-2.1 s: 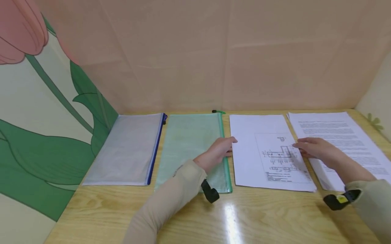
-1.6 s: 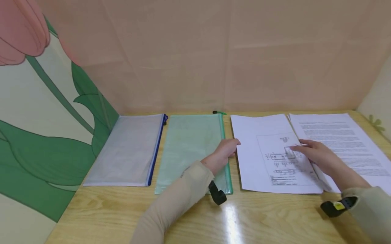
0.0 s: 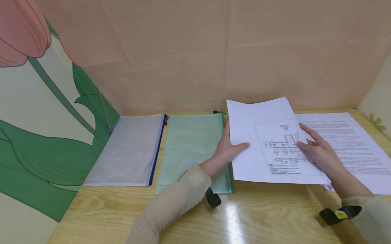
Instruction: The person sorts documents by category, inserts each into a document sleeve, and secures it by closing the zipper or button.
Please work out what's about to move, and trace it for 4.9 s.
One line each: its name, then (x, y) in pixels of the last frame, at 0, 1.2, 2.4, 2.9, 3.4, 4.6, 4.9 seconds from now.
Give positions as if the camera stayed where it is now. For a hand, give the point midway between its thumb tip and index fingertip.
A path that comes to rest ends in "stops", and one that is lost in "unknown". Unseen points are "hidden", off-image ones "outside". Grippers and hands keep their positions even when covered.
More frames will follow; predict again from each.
white papers with technical diagram: (272, 141) (278, 138) (278, 142) (277, 143) (274, 146) (257, 147) (253, 149)
left hand: (247, 130) (233, 133) (229, 150) (229, 153) (229, 152) stops
right hand: (305, 132) (313, 130) (312, 135) (310, 135) (308, 136) (290, 129) (286, 132)

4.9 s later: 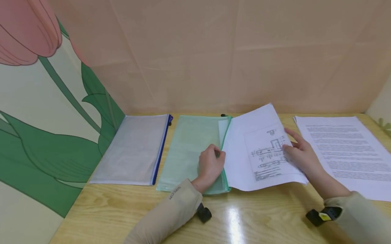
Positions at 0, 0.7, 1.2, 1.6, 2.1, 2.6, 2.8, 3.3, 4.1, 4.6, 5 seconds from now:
white papers with technical diagram: (257, 150) (250, 147) (240, 149) (225, 148) (214, 147) (211, 148) (211, 148) (205, 149) (198, 148) stops
left hand: (229, 152) (231, 151) (232, 150) (233, 149) (233, 147) (232, 147) (232, 148) (231, 147) (229, 144) (230, 143) (232, 145)
right hand: (291, 135) (286, 132) (277, 140) (262, 141) (250, 141) (250, 143) (249, 144) (241, 147) (235, 148) (235, 149) (238, 150)

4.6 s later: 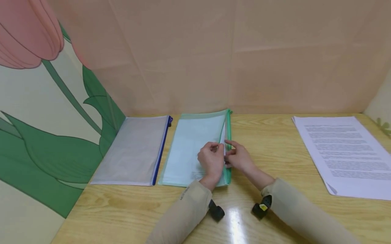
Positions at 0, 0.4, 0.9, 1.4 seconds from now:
left hand: (228, 143) (231, 146) (236, 151) (226, 133)
right hand: (234, 149) (237, 150) (242, 145) (245, 131)

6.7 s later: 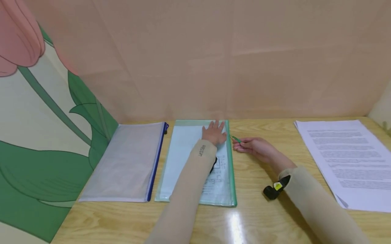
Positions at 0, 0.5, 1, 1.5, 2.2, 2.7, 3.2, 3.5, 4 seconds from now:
right hand: (245, 143) (248, 149) (250, 156) (250, 166) (254, 186) (257, 200) (260, 213) (263, 221) (267, 202)

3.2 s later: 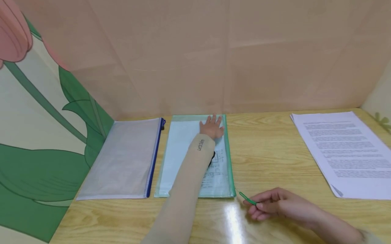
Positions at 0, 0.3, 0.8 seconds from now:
right hand: (259, 206) (262, 213) (266, 195)

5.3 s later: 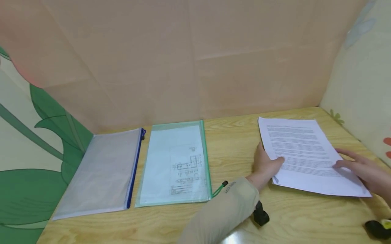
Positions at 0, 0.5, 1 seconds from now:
white papers with printed text: hidden (302, 153) (296, 148)

